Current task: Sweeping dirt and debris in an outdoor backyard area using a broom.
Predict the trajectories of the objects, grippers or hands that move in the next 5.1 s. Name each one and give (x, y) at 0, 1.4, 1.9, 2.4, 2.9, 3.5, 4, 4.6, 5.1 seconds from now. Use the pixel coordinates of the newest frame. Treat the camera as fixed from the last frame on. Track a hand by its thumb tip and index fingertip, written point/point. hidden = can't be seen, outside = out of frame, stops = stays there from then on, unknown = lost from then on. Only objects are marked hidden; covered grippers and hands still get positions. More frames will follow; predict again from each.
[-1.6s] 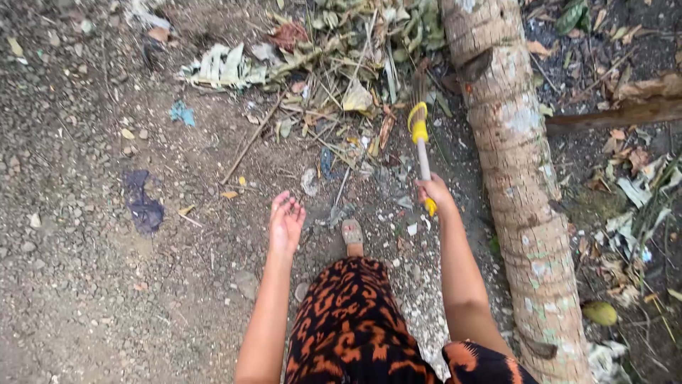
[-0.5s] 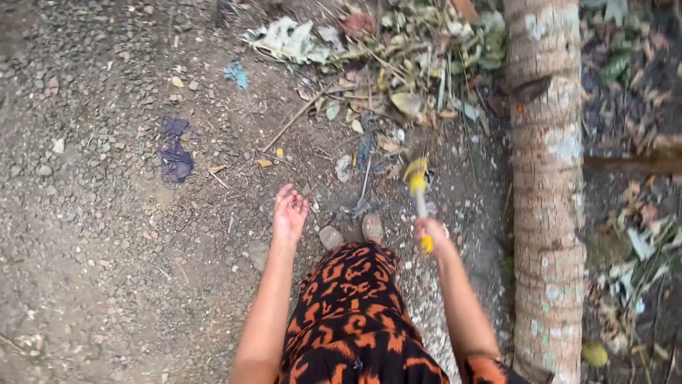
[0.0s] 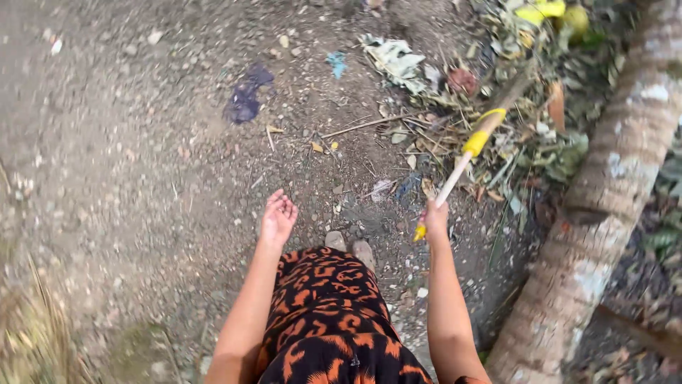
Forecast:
short stick broom with yellow collar and grey handle: (474, 146) (249, 210) (292, 158) (161, 209) (264, 126) (278, 105) (301, 148) (181, 126) (187, 113)
long thin wooden stick: (362, 126) (362, 126) (363, 106) stops
left hand: (281, 199)/(279, 190) (211, 264)/(205, 258) (125, 278)/(118, 273) (110, 265)/(104, 260) (85, 275)/(80, 272) (101, 209)/(95, 204) (151, 158)/(147, 151) (85, 198)/(79, 194) (5, 200)/outside
right hand: (428, 197)/(431, 199) (289, 241)/(293, 240) (290, 185)/(291, 187) (196, 221)/(199, 223) (250, 170)/(254, 173) (263, 140)/(267, 142) (318, 174)/(319, 177) (211, 171)/(215, 171) (195, 125)/(197, 128)

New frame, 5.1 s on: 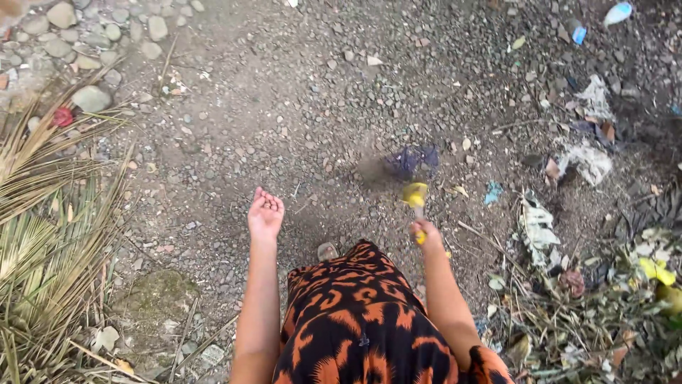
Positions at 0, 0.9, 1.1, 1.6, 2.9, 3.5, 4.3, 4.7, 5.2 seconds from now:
short stick broom with yellow collar and grey handle: (417, 201) (392, 7) outside outside outside outside outside outside outside
left hand: (262, 195)/(257, 187) outside outside outside outside outside outside outside outside
right hand: (416, 215)/(415, 217) (397, 34)/(398, 36) outside outside outside outside outside outside outside

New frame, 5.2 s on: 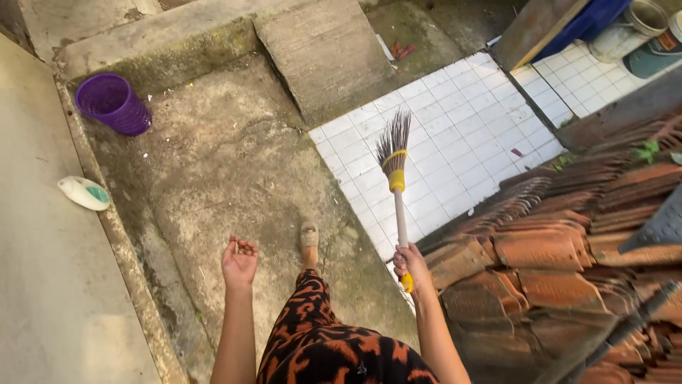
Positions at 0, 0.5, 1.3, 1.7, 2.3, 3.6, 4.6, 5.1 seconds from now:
short stick broom with yellow collar and grey handle: (396, 183) (381, 102) outside outside (438, 12) outside outside outside
long tapered dark red leaf: (406, 51) (406, 51) (406, 51) outside (467, 132) stops
left hand: (232, 240)/(233, 233) (232, 97)/(233, 92) outside outside outside outside outside outside
right hand: (399, 245)/(400, 243) (382, 140)/(384, 145) outside outside (426, 9)/(428, 14) outside outside outside

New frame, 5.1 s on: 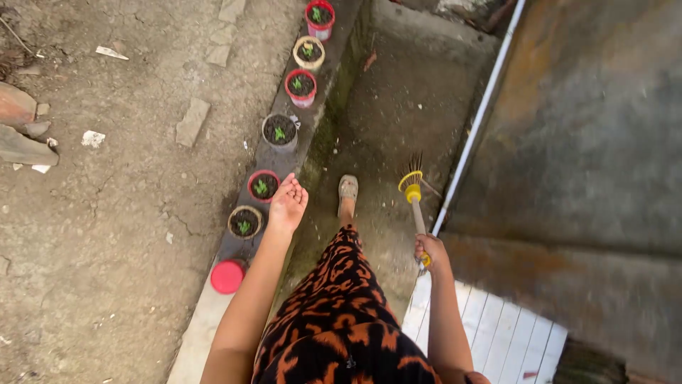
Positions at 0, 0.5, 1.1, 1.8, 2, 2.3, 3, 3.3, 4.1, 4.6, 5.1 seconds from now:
short stick broom with yellow collar and grey handle: (413, 195) (396, 38) (417, 56) (427, 117) (419, 125) (413, 203) (409, 264) (406, 221) (428, 341) outside (423, 358)
left hand: (291, 183)/(291, 174) (333, 42)/(335, 39) (357, 45)/(356, 42) (339, 84)/(340, 79) (343, 84)/(346, 80) (349, 94)/(354, 91) (387, 140)/(394, 138) (396, 167)/(404, 165) (393, 262)/(400, 259) (429, 299)/(438, 294) (473, 334)/(480, 334)
right hand: (417, 234)/(417, 236) (398, 75)/(398, 76) (401, 91)/(401, 92) (402, 148)/(402, 149) (404, 157)/(404, 155) (390, 219)/(388, 222) (375, 264)/(373, 266) (371, 245)/(370, 242) (382, 374)/(387, 366) outside (393, 383)/(386, 381)

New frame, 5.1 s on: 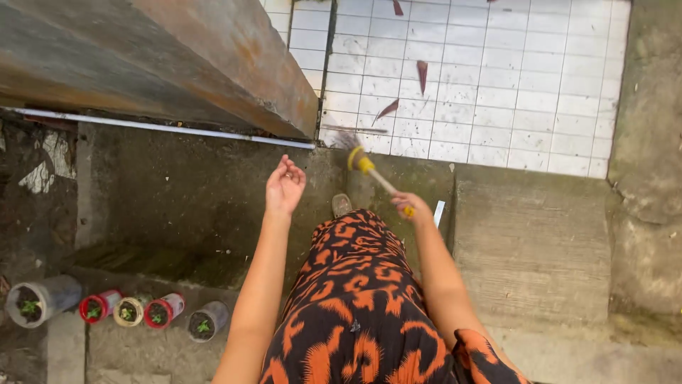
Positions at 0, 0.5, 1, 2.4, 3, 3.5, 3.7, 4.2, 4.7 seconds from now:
short stick broom with yellow collar and grey handle: (365, 165) (404, 125) (487, 130) (435, 65) (566, 46) (392, 15) (465, 2) outside outside
slim curled brown leaf: (388, 109) (563, 57) (586, 59) stops
thin grey-brown twig: (355, 129) (596, 98) (611, 128) stops
left hand: (285, 168)/(284, 160) (303, 130)/(304, 121) (345, 93)/(345, 84) (363, 69)/(363, 63) (351, 60)/(350, 53) outside outside outside outside
right hand: (394, 191)/(393, 197) (402, 187)/(410, 174) (499, 159)/(495, 161) (457, 125)/(457, 114) (525, 84)/(533, 88) (433, 49)/(436, 53) (488, 30)/(485, 34) outside outside

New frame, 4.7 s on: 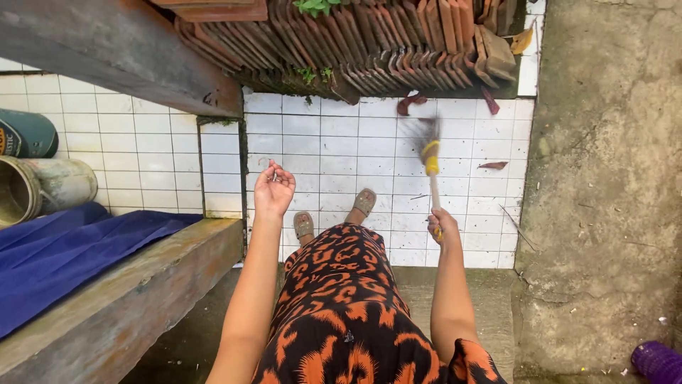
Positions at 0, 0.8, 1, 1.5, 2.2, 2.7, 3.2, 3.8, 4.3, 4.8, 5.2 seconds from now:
short stick broom with yellow collar and grey handle: (432, 166) (509, 179) (527, 181) (471, 207) (420, 229) (509, 145) (371, 246) (477, 261) (395, 271) (411, 296) (446, 241)
broad crumpled reddish-brown leaf: (410, 103) (534, 158) (581, 170) (530, 176) stops
left hand: (272, 166)/(270, 160) (349, 134)/(350, 126) (369, 132)/(371, 125) (440, 86)/(445, 83) (505, 35)/(513, 43) (502, 71)/(498, 85) (517, 60)/(518, 73) (504, 203)/(507, 211) (493, 235)/(498, 241) (517, 238)/(523, 243) (545, 172)/(550, 177)
right hand: (432, 205)/(432, 207) (484, 209)/(486, 210) (477, 227)/(486, 222) (457, 240)/(456, 241) (377, 213)/(373, 216) (453, 137)/(454, 142) (371, 205)/(366, 212) (413, 247)/(410, 255) (359, 248)/(362, 252) (375, 262)/(376, 270) (420, 216)/(419, 222)

